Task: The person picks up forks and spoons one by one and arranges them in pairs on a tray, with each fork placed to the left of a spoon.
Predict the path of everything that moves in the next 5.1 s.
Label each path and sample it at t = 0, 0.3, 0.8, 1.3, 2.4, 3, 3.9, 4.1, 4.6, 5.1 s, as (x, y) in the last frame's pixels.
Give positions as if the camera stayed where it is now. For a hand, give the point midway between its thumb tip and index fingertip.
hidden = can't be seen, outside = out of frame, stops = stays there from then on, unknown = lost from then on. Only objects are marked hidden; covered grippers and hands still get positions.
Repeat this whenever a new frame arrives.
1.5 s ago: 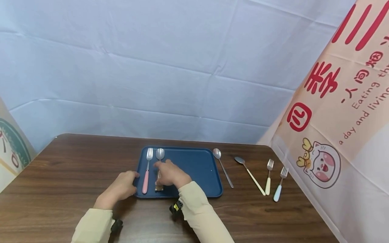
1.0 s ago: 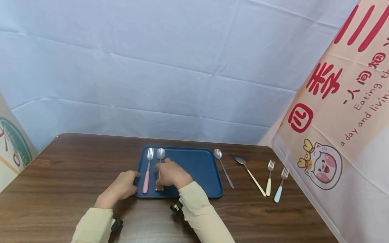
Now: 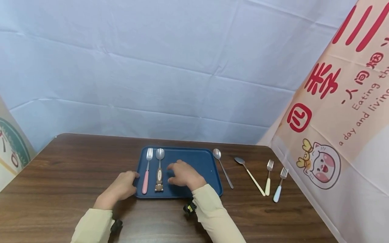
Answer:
right hand: (172, 175) (178, 176) (188, 178) (199, 177) (216, 177) (225, 176) (244, 179) (249, 179) (258, 181) (266, 184)

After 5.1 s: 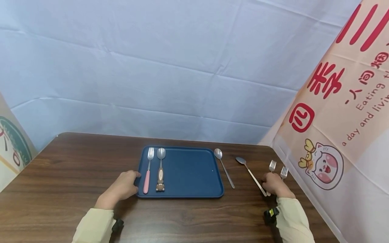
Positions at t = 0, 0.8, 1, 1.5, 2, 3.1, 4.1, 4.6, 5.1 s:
fork with pale yellow handle: (270, 179) (268, 178) (268, 178) (268, 178) (269, 174) (255, 171) (237, 169) (228, 170) (217, 171)
right hand: (267, 184) (271, 187) (271, 187) (271, 187) (272, 184) (258, 182) (240, 180) (231, 180) (220, 182)

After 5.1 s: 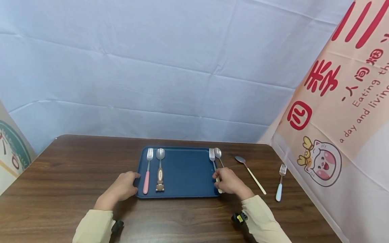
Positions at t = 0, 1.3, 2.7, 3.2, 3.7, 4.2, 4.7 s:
fork with pale yellow handle: (216, 170) (191, 171) (178, 171) stops
right hand: (219, 181) (194, 182) (179, 182) (178, 180) (178, 180) (179, 179) (182, 179)

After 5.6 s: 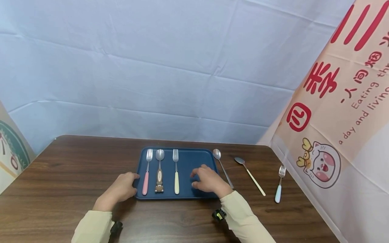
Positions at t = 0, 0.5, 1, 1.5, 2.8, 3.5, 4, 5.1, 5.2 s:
right hand: (196, 181) (206, 180) (214, 177) (223, 176) (234, 178) (236, 181) (237, 181) (239, 175) (238, 175)

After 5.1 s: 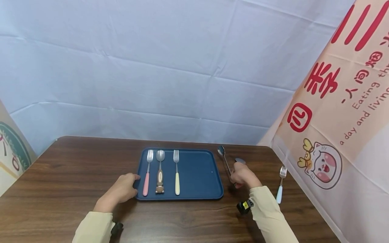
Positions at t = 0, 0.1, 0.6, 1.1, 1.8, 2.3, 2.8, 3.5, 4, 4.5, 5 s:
plain steel spoon: (228, 167) (228, 167) (223, 168) (212, 169) (198, 169) (193, 169) (190, 170) stops
right hand: (239, 176) (239, 176) (234, 178) (224, 180) (210, 182) (204, 181) (201, 182) (198, 184) stops

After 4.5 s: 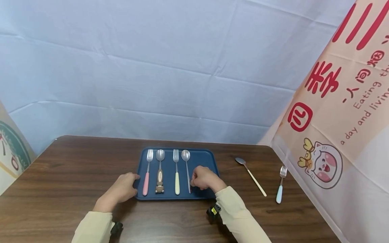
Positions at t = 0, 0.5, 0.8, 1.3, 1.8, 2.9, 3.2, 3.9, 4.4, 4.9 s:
right hand: (198, 183) (197, 182) (196, 183) (200, 183) (212, 181) (240, 177) (250, 178) (267, 182) (275, 187) (280, 191)

